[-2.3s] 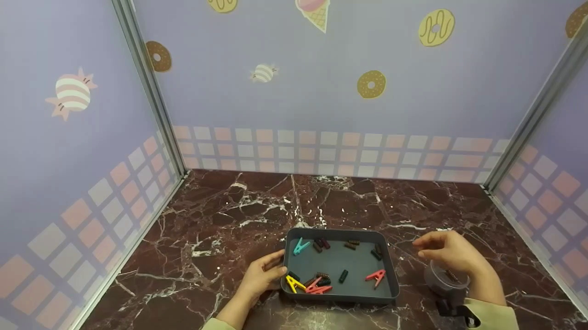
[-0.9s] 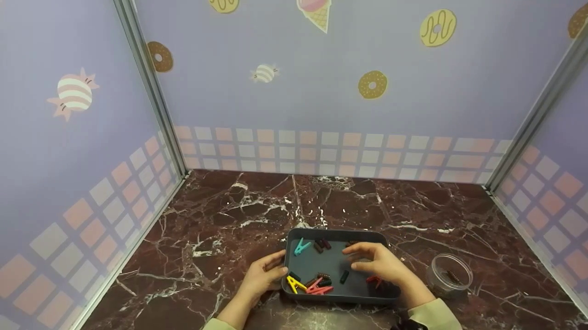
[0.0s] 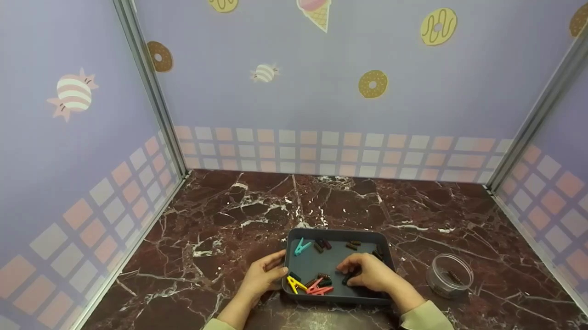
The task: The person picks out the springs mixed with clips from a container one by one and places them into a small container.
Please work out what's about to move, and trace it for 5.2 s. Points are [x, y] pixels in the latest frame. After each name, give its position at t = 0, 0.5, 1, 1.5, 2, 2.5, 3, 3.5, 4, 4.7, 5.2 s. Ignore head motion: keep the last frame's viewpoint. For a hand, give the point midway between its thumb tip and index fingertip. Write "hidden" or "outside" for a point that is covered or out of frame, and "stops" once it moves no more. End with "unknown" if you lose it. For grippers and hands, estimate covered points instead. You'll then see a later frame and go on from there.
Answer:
dark green spring: [345, 278] [344, 277] [346, 272] [355, 265] [377, 256] [409, 250] [435, 255] [442, 262] hidden hidden hidden
right hand: [339, 273] [339, 274] [340, 270] [349, 263] [372, 254] [406, 247] [430, 251] [439, 258] [437, 259] [423, 244] [395, 232]

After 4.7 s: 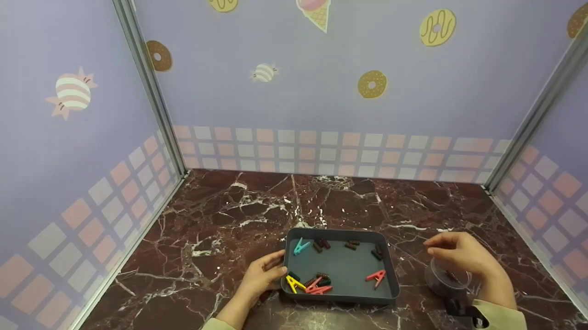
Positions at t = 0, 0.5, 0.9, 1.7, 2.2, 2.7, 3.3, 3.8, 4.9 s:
brown spring: [322, 275] [322, 275] [322, 275] [322, 275] [322, 275] [322, 273] [323, 272] [334, 265] [372, 257]
right hand: [422, 244] [394, 231] [366, 230] [329, 249] [318, 265] [317, 269] [319, 268] [327, 261] [367, 256]

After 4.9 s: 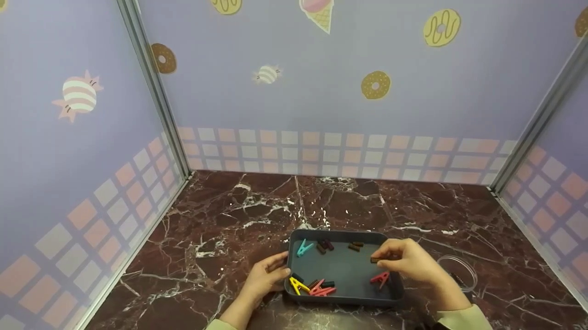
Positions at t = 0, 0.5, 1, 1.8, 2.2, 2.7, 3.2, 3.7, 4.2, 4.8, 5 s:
brown spring: [376, 259] [406, 252] [447, 253] [459, 262] [455, 266] [453, 268] hidden hidden hidden hidden hidden
right hand: [371, 258] [403, 250] [441, 250] [455, 260] [451, 261] [449, 262] [443, 252] [432, 240] [399, 238] [365, 249] [353, 256]

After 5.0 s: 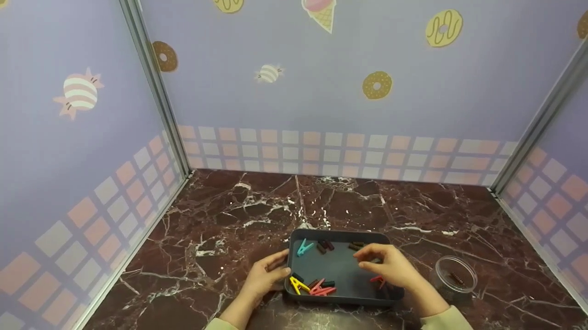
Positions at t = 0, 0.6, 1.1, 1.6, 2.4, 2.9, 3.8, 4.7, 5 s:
dark green spring: [329, 284] [329, 284] [328, 283] [330, 282] [340, 273] [354, 268] [392, 257] [442, 258] [451, 263]
right hand: [354, 256] [331, 270] [325, 278] [327, 277] [335, 270] [349, 265] [389, 254] [439, 255] [448, 261]

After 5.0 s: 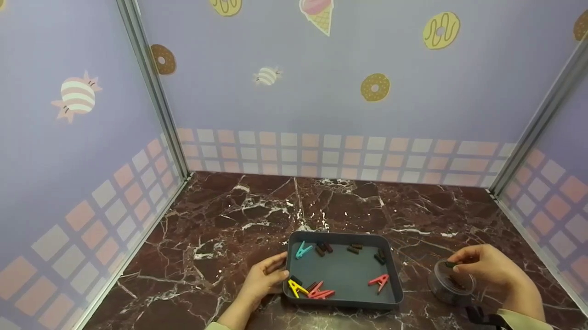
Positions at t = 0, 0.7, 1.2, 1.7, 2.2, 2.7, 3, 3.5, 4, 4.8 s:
right hand: [447, 263] [448, 265] [445, 263] [429, 254] [406, 248] [367, 248] [348, 248] [320, 261] [307, 275] [308, 276]

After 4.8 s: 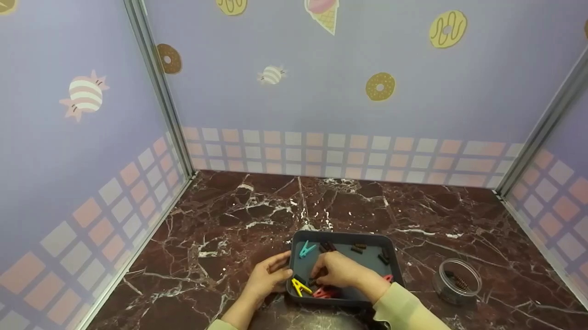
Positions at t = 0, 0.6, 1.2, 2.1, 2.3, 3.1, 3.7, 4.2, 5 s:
brown spring: [314, 282] [314, 282] [317, 276] [347, 266] [359, 263] [409, 253] [451, 260] [452, 271] [450, 269]
right hand: [312, 275] [310, 276] [312, 272] [343, 263] [354, 261] [404, 251] [445, 258] [449, 268] [447, 265]

